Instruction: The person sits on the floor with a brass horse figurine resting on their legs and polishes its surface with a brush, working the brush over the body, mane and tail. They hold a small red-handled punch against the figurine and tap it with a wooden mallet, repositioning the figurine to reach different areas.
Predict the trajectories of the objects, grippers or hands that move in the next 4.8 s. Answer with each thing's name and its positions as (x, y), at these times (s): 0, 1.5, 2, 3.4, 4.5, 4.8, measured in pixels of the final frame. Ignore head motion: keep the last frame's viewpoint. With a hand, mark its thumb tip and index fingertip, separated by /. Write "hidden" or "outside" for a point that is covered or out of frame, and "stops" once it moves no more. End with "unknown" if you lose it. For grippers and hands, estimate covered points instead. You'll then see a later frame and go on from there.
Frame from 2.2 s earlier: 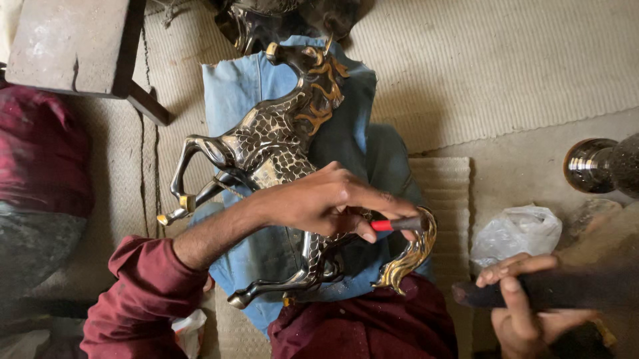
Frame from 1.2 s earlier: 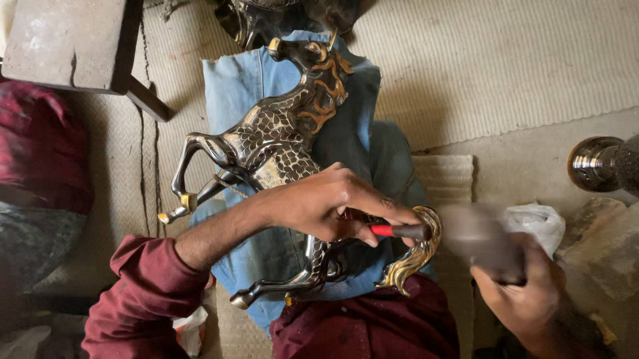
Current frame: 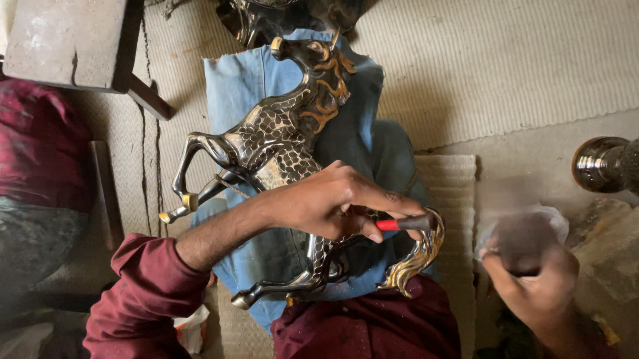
red-handled metal punch: (400, 224) (402, 222) (402, 218) (249, 266) (202, 177) (373, 166)
dark wooden mallet: (519, 227) (478, 227) (499, 220) (483, 187) (542, 252) (516, 243)
left hand: (375, 235)/(420, 214) (369, 225)/(420, 209) (357, 218)/(417, 204) (265, 264)/(268, 259) (254, 177)/(238, 154) (375, 197)/(382, 137)
right hand: (488, 250)/(509, 229) (486, 248)/(514, 220) (497, 246)/(511, 225) (435, 227)/(472, 181) (465, 241)/(518, 222) (436, 243)/(471, 215)

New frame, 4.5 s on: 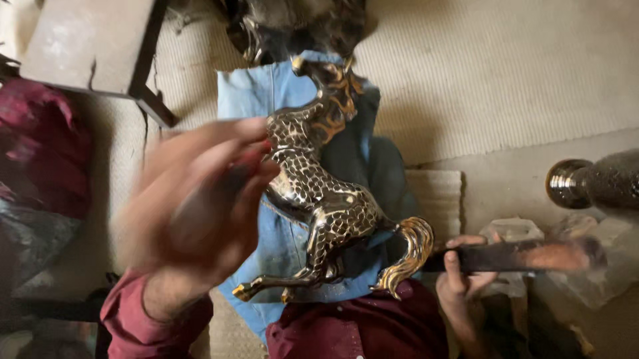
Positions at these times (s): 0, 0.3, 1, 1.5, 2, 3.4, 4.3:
red-handled metal punch: (238, 172) (370, 173) (398, 208) (399, 219) (399, 222) (398, 217) (391, 213)
dark wooden mallet: (514, 257) (492, 250) (504, 223) (542, 262) (454, 234) (540, 222) (529, 220)
left hand: (275, 175)/(270, 153) (371, 200)/(378, 149) (374, 223)/(416, 187) (361, 222)/(413, 205) (372, 234)/(417, 209) (367, 224)/(414, 203) (366, 225)/(410, 199)
right hand: (447, 248)/(494, 231) (422, 251)/(453, 225) (448, 259)/(466, 252) (502, 267)/(525, 251) (465, 260)/(489, 238) (481, 248)/(516, 229) (473, 249)/(496, 234)

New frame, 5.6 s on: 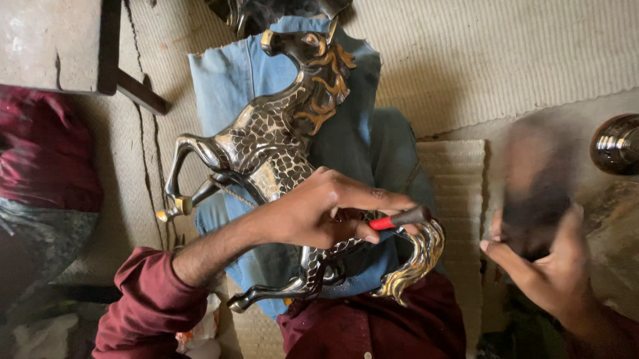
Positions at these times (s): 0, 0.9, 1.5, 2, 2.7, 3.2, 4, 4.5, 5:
red-handled metal punch: (393, 221) (390, 216) (388, 218) (386, 220) (377, 196) stops
dark wooden mallet: (537, 189) (554, 180) (533, 191) (501, 212) (481, 185) (504, 157) (471, 173) (477, 164) (451, 182)
left hand: (368, 235)/(414, 203) (372, 237)/(409, 199) (364, 235)/(406, 199) (361, 236)/(407, 206) (366, 224)/(394, 168) (364, 226)/(395, 170) (359, 219)/(393, 173) stops
right hand: (486, 238)/(507, 211) (490, 230)/(515, 202) (504, 243)/(523, 201) (514, 244)/(522, 207) (480, 213)/(515, 176) (478, 214)/(495, 175) (474, 225)/(478, 178) (473, 219)/(477, 173) (474, 220)/(476, 181)

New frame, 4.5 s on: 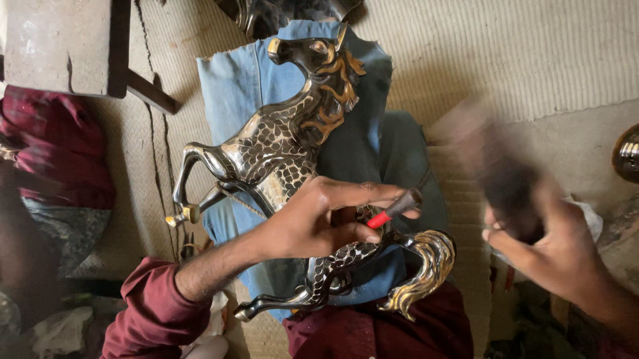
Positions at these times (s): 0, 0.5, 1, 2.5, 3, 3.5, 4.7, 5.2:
red-handled metal punch: (389, 213) (388, 215) (388, 213) (386, 215) (386, 214) (388, 213) (391, 215) (356, 187)
dark wooden mallet: (496, 175) (468, 194) (496, 174) (468, 191) (452, 194) (462, 189) (560, 168) (504, 196)
left hand: (369, 235)/(405, 189) (372, 237)/(408, 190) (367, 233)/(406, 190) (369, 235)/(405, 192) (364, 231)/(408, 192) (368, 232)/(409, 191) (366, 232)/(411, 194) (359, 208)/(380, 169)
right hand: (491, 233)/(496, 185) (491, 235)/(496, 194) (486, 230)/(497, 177) (494, 228)/(502, 179) (496, 224)/(511, 187) (486, 225)/(500, 190) (486, 226)/(496, 210) (477, 227)/(499, 198)

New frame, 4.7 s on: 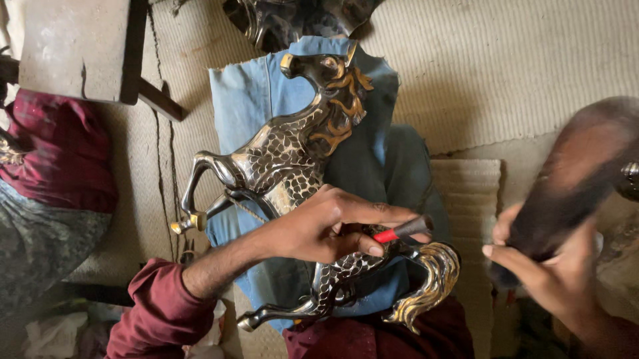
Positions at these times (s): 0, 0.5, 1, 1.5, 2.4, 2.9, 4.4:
red-handled metal punch: (396, 232) (362, 203) (379, 230) (388, 277) (389, 278) (388, 277) (393, 268)
dark wooden mallet: (564, 189) (508, 216) (532, 242) outside (519, 285) (616, 283) (492, 258)
left hand: (370, 249)/(417, 213) (364, 224)/(387, 187) (369, 257)/(399, 210) (366, 287)/(417, 272) (366, 291)/(415, 276) (366, 289)/(418, 274) (370, 283)/(422, 262)
right hand: (489, 245)/(500, 229) (481, 246)/(503, 217) (460, 268)/(493, 251) (523, 325)/(539, 337) (511, 300)/(530, 287) (516, 295)/(552, 281) (512, 293)/(546, 283)

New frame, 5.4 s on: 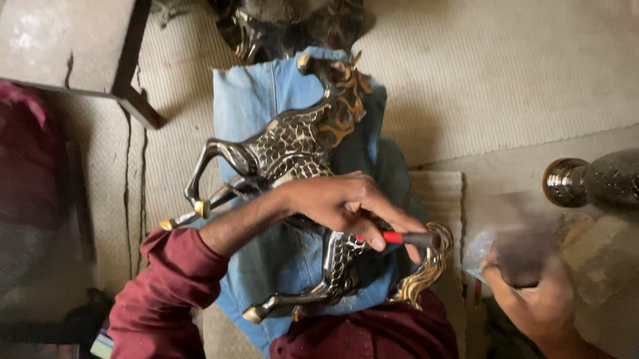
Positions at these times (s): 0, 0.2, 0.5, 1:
dark wooden mallet: (516, 239) (523, 244) (484, 250) (538, 251)
right hand: (493, 260)/(514, 233) (494, 263)/(508, 237) (505, 267)/(517, 246) (505, 265)/(516, 246)

